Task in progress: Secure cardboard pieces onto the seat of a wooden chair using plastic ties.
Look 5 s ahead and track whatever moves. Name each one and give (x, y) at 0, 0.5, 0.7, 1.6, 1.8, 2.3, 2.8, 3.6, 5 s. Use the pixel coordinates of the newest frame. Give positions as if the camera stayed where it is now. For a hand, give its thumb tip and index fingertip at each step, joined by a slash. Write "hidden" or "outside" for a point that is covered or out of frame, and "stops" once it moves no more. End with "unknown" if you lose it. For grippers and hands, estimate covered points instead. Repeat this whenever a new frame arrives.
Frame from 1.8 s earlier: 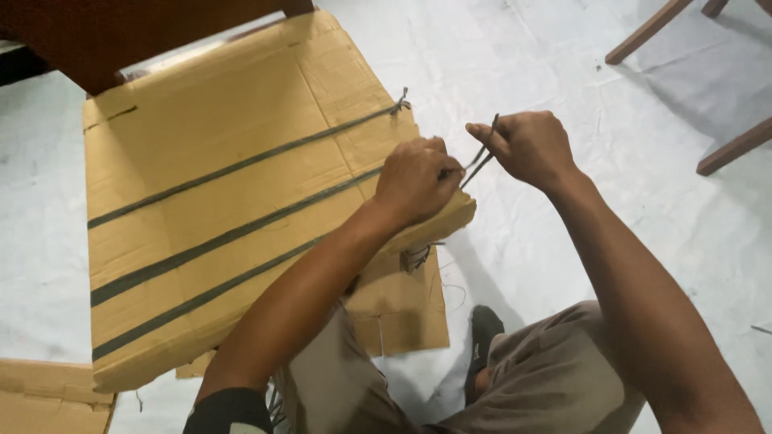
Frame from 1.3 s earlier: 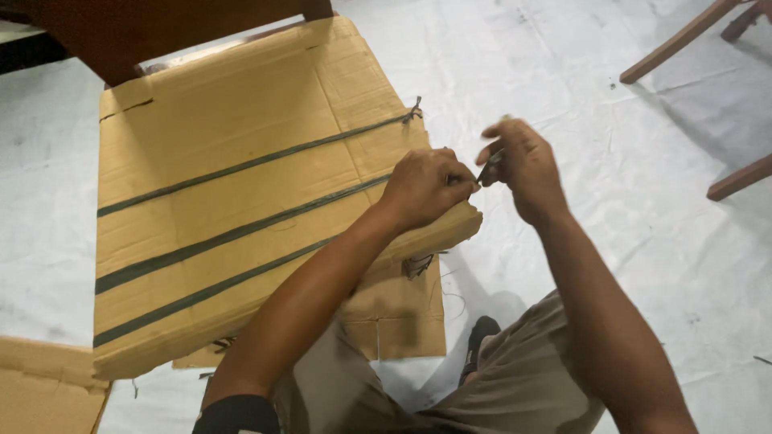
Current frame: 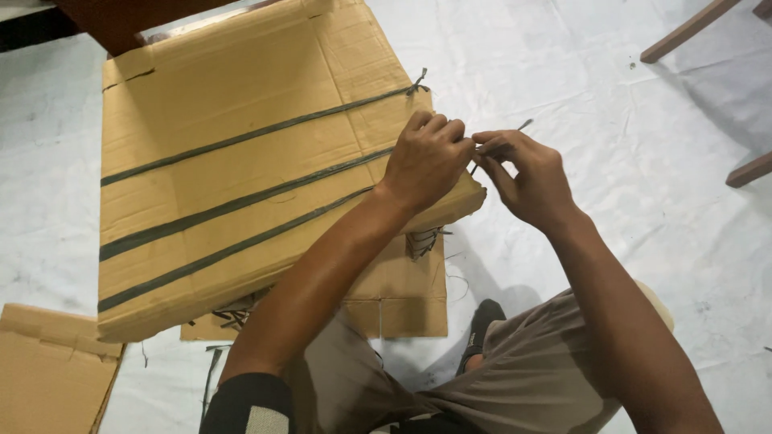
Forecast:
left hand: (468, 143)/(463, 149) (472, 149)/(467, 149) (468, 144)/(463, 143) (473, 156)/(499, 143) (483, 163)/(487, 155) (483, 149)/(480, 147) (470, 133)/(473, 136) (466, 168)/(462, 158) (468, 165)/(455, 162)
right hand: (480, 156)/(481, 155) (487, 146)/(494, 140) (483, 146)/(482, 146) (489, 141)/(481, 150) (486, 140)/(480, 152) (482, 143)/(481, 144) (475, 155)/(480, 139) (474, 155)/(473, 143) (480, 157)/(482, 158)

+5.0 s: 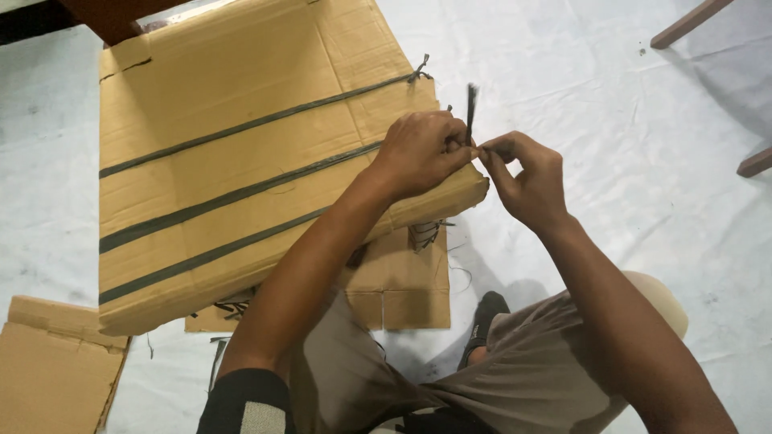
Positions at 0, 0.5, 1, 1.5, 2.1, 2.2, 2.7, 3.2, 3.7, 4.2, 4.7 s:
dark plastic tie: (261, 236) (259, 235) (259, 233) (259, 231) (260, 234) (259, 233) (255, 236) (255, 238) (254, 236) (228, 215) (228, 215)
left hand: (469, 158)/(456, 155) (471, 154)/(468, 145) (464, 153)/(466, 147) (459, 153)/(466, 148) (457, 151)/(465, 144) (458, 153)/(466, 148) (463, 152)/(459, 153) (457, 152)/(448, 149) (457, 166)/(460, 153) (473, 156)/(468, 140) (382, 235)/(373, 231)
right hand: (481, 150)/(484, 151) (484, 143)/(488, 154) (484, 144)/(483, 144) (478, 147)/(475, 147) (482, 141)/(474, 156) (483, 142)/(477, 156) (483, 141)/(477, 155) (484, 166)/(481, 175) (482, 177)/(476, 171) (483, 210)/(481, 197) (366, 296)/(378, 278)

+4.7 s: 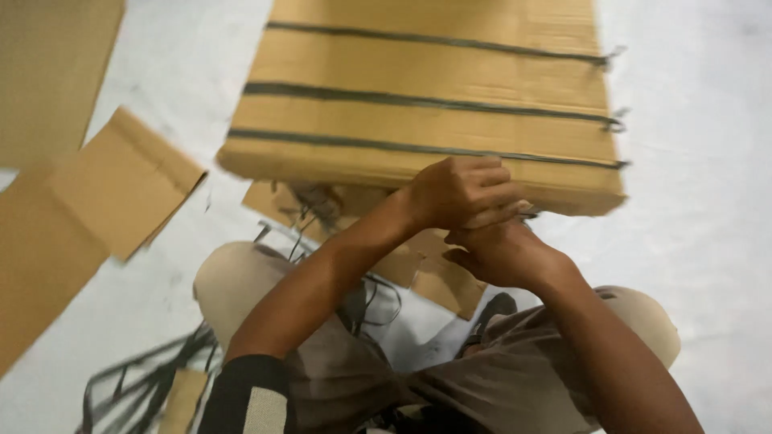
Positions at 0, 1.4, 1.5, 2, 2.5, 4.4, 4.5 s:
dark plastic tie: hidden (353, 238) (347, 231) (363, 230) (351, 215) (345, 227) (338, 225)
left hand: (522, 205)/(511, 198) (347, 247)/(348, 259) (344, 235)/(351, 243) (288, 211)/(304, 208) (327, 200)/(345, 216) (250, 128)/(263, 126) (234, 143)/(247, 152)
right hand: (448, 258)/(463, 248) (368, 220)/(368, 216) (358, 209)/(354, 203) (410, 233)/(419, 233) (376, 213)/(369, 214) (374, 148)/(366, 139) (354, 166)/(350, 156)

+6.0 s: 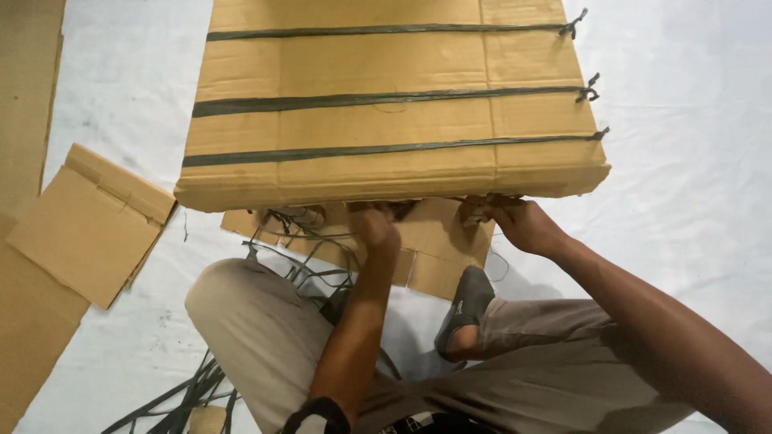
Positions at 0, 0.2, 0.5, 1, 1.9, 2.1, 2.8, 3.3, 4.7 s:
dark plastic tie: (328, 240) (358, 248) (341, 246) (357, 233) (354, 261) (333, 247) (185, 15) outside outside
left hand: (367, 205)/(371, 202) (459, 210)/(456, 202) (393, 194)/(390, 183) (409, 164)/(419, 167) (360, 238)/(364, 227) (281, 235)/(292, 243) outside outside outside
right hand: (484, 209)/(486, 221) (474, 208)/(477, 224) (503, 217)/(511, 218) (560, 170)/(558, 162) (626, 67)/(646, 58) (642, 19)/(644, 18) outside/(540, 9) outside/(540, 4) outside

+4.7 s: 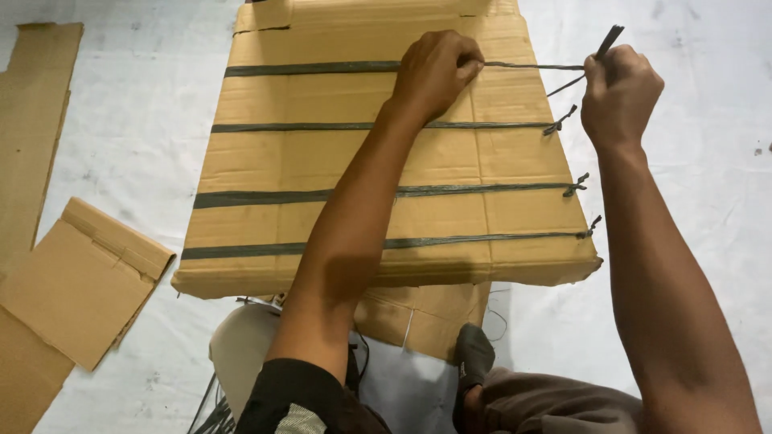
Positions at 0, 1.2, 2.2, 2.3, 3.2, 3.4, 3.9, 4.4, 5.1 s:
dark plastic tie: (356, 66) (372, 73) (383, 83) (384, 83) (371, 84) stops
left hand: (475, 66)/(476, 69) (511, 65)/(510, 68) (549, 74)/(546, 75) (544, 72)/(539, 78) (537, 73)/(529, 80) (530, 72)/(527, 72) (527, 93)/(530, 82) (528, 92)/(523, 90) (529, 88)/(531, 85)
right hand: (593, 59)/(595, 75) (533, 64)/(542, 69) (551, 68)/(545, 79) (553, 65)/(556, 72) (535, 88)/(532, 88) (530, 87)/(525, 88) (531, 93)/(529, 89) (550, 81)/(548, 84) (545, 83)/(550, 88)

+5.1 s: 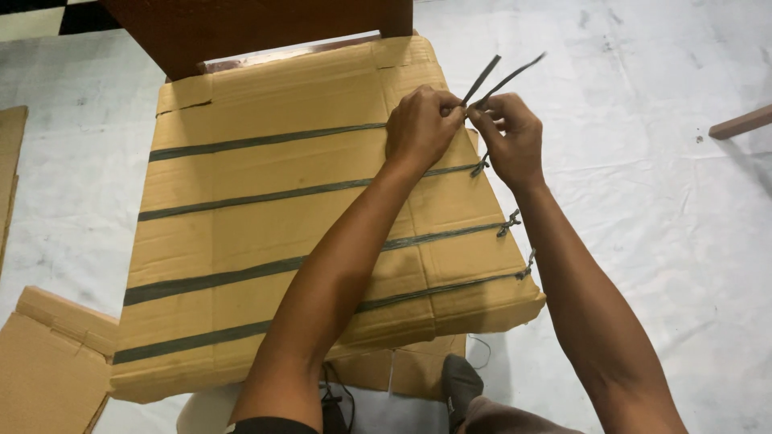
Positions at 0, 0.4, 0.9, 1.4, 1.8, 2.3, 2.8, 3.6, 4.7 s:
dark plastic tie: (302, 134) (301, 134) (304, 132) (303, 131) (305, 132) (306, 132) (306, 132) (301, 131) (270, 154)
left hand: (456, 115)/(459, 111) (459, 109)/(461, 110) (458, 113)/(457, 119) (457, 110)/(460, 109) (461, 113)/(463, 116) (454, 109)/(455, 110) (455, 105)/(452, 108) (462, 113)/(460, 116) (502, 198)/(486, 198)
right hand: (469, 110)/(475, 113) (472, 106)/(471, 92) (474, 110)/(470, 107) (475, 109)/(472, 120) (475, 102)/(478, 116) (479, 115)/(478, 126) (479, 128)/(472, 139) (492, 126)/(483, 133) (411, 278)/(415, 269)

